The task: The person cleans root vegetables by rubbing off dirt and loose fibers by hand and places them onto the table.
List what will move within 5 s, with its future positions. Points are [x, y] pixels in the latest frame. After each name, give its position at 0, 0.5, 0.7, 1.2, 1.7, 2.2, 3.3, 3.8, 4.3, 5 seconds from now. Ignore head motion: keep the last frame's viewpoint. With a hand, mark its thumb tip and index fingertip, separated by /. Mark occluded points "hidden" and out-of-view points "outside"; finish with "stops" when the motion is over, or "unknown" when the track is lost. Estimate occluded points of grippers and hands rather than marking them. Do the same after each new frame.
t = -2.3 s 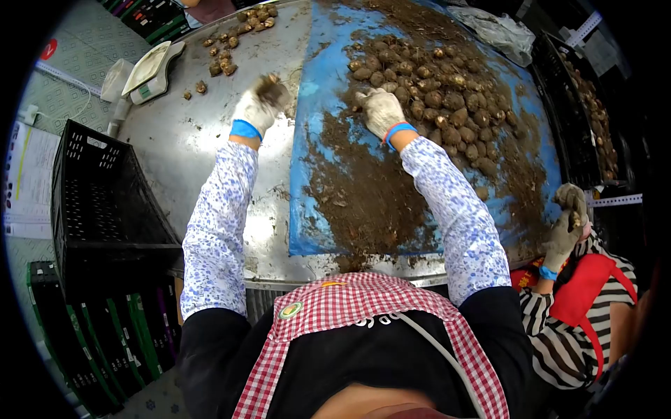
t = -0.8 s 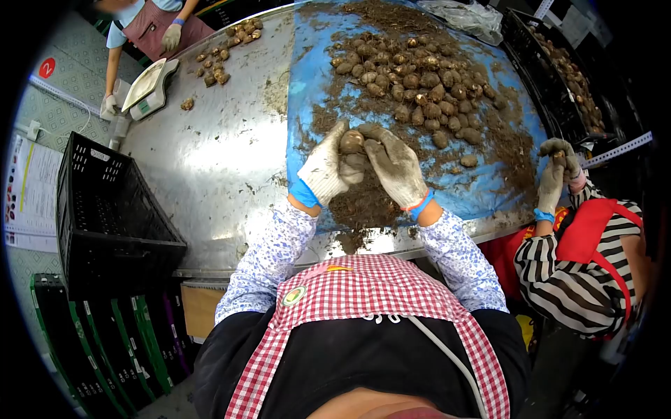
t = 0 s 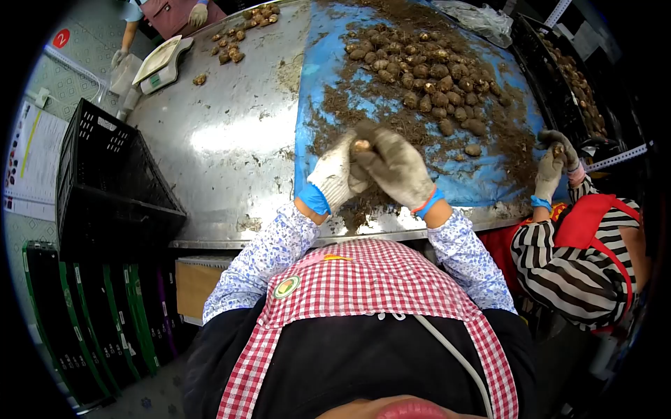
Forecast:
brown taro root with pale tip: [362, 148] [347, 148] [350, 147] [346, 161] [344, 160] [350, 159] [356, 173] [360, 166] hidden hidden
left hand: [351, 140]/[363, 139] [331, 132]/[349, 143] [329, 143]/[337, 137] [342, 151]/[350, 161] [338, 150]/[356, 155] [335, 150]/[345, 148] [356, 183]/[364, 159] [344, 151]/[363, 145] [347, 172]/[350, 160] [346, 152]/[353, 150]
right hand: [370, 148]/[369, 135] [362, 142]/[356, 135] [348, 156]/[344, 145] [357, 165]/[347, 143] [354, 164]/[347, 145] [357, 176]/[353, 173] [369, 183]/[378, 184] [363, 174]/[367, 152] [371, 164]/[370, 147] [371, 153]/[362, 152]

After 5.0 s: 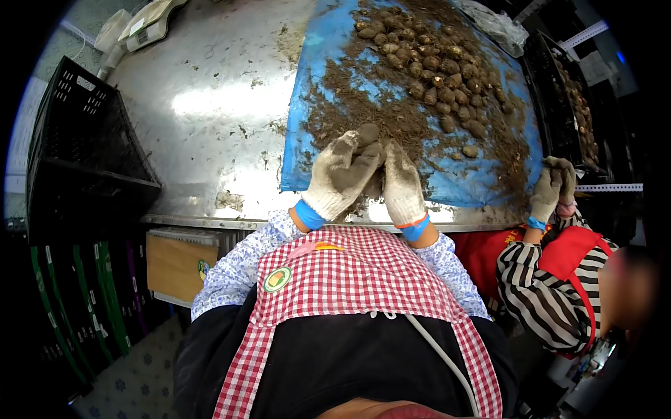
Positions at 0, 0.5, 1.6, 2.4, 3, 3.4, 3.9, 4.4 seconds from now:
brown taro root with pale tip: hidden hidden [359, 160] [367, 165] [373, 169] [370, 168] [367, 166] [363, 164]
left hand: [362, 141]/[369, 139] [367, 147]/[372, 133] [347, 149]/[353, 136] [328, 155]/[349, 143] [355, 176]/[361, 159] [347, 164]/[359, 157] [341, 170]/[351, 153] [350, 168]/[355, 148]
right hand: [389, 147]/[376, 142] [381, 158]/[379, 146] [360, 167]/[360, 143] [364, 176]/[367, 156] [369, 177]/[370, 159] [368, 156]/[368, 145] [372, 167]/[369, 148] [368, 171]/[369, 151]

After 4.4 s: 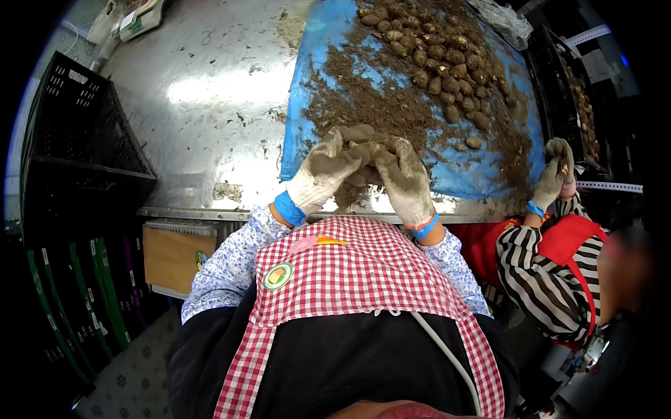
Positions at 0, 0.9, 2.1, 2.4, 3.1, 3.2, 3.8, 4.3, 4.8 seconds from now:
brown taro root with pale tip: [374, 153] [376, 160] [373, 149] [370, 159] [365, 182] [367, 184] [372, 156] [355, 139] [351, 108]
left hand: [362, 157]/[366, 136] [359, 157]/[360, 140] [348, 159]/[351, 137] [337, 141]/[337, 141] [347, 162]/[353, 144] [347, 164]/[350, 144] [349, 159]/[346, 137] [335, 138]/[351, 133] [335, 100]/[350, 96]
right hand: [380, 161]/[381, 140] [369, 164]/[373, 143] [370, 153]/[379, 130] [375, 143]/[378, 137] [365, 159]/[364, 155] [366, 157]/[362, 154] [388, 151]/[375, 143] [384, 152]/[381, 150] [388, 133]/[388, 126]

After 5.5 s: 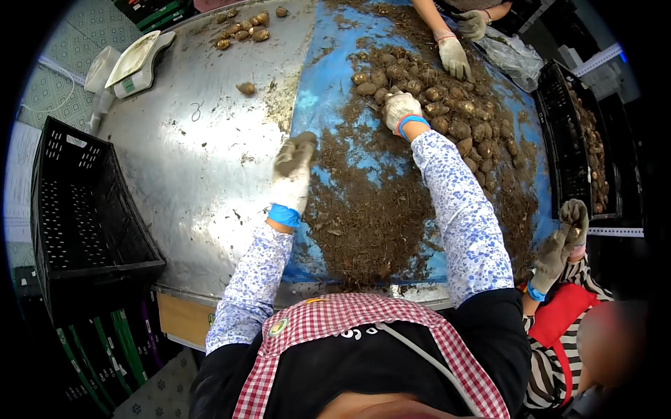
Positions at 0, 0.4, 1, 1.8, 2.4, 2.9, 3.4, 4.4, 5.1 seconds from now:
oval tan taro root: hidden [368, 166] [373, 256] [371, 260] [365, 263] [379, 261] [381, 262] [375, 273] [373, 257]
left hand: [307, 146]/[299, 141] [343, 161]/[351, 161] [374, 246]/[376, 236] [363, 254]/[383, 265] [359, 275]/[367, 253] [361, 268]/[373, 252] [352, 269]/[364, 251] [373, 257]/[376, 254] [368, 252]/[375, 245]
right hand: [390, 113]/[392, 101] [375, 171]/[374, 149] [377, 243]/[367, 258] [392, 287]/[389, 266] [376, 294]/[380, 277] [394, 286]/[386, 268] [393, 288]/[394, 274] [370, 302]/[374, 285] [383, 279]/[390, 259]

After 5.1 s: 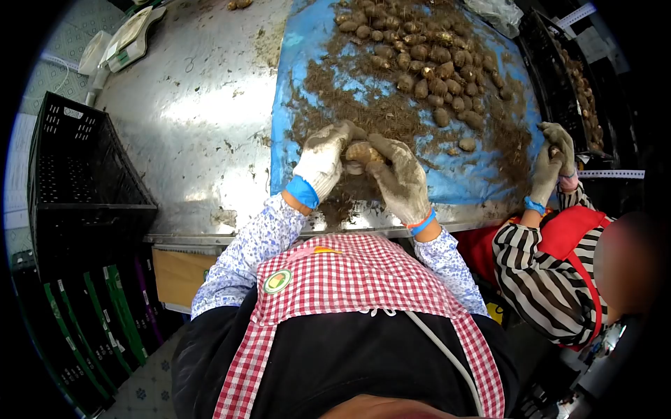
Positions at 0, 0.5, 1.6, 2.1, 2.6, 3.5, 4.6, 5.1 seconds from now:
oval tan taro root: [363, 154] [359, 134] [265, 57] stops
round brown taro root: hidden hidden [384, 59] hidden hidden [313, 132] [350, 141] [355, 158]
oblong taro root with orange patch: hidden hidden [364, 94] [364, 94] [364, 94] [362, 97] [359, 117] [363, 129]
left hand: [354, 133]/[362, 132] [340, 112]/[353, 115] [303, 64]/[316, 57] [368, 101]/[365, 102] [344, 135]/[350, 131] [306, 108]/[324, 122] [341, 102]/[359, 105] [348, 113]/[371, 108]
right hand: [374, 163]/[378, 140] [382, 133]/[379, 128] [386, 66]/[384, 52] [376, 102]/[375, 91] [356, 135]/[354, 130] [374, 111]/[377, 101] [368, 128]/[366, 115] [372, 135]/[379, 128]

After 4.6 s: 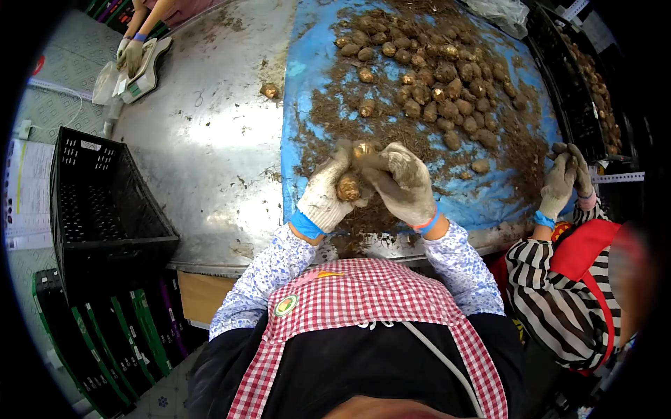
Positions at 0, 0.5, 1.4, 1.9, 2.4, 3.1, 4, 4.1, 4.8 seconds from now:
round brown taro root: [349, 188] [353, 208] [341, 227] [339, 230] [345, 241] hidden hidden [352, 246] [351, 245]
oblong taro root with orange patch: [364, 153] [368, 166] [364, 189] [357, 180] [366, 188] [368, 200] [373, 194] [372, 195] [373, 208]
left hand: [337, 149]/[358, 147] [339, 168]/[369, 151] [351, 208]/[356, 189] [328, 195]/[357, 183] [352, 215]/[369, 189] [341, 209]/[361, 184] [349, 206]/[366, 188] [352, 211]/[364, 197] [366, 234]/[372, 203]
right hand: [366, 175]/[362, 162] [368, 184]/[377, 174] [362, 214]/[371, 199] [391, 199]/[387, 189] [396, 171]/[399, 174] [388, 196]/[390, 192] [382, 214]/[383, 192] [380, 219]/[381, 202] [388, 208]/[389, 204]

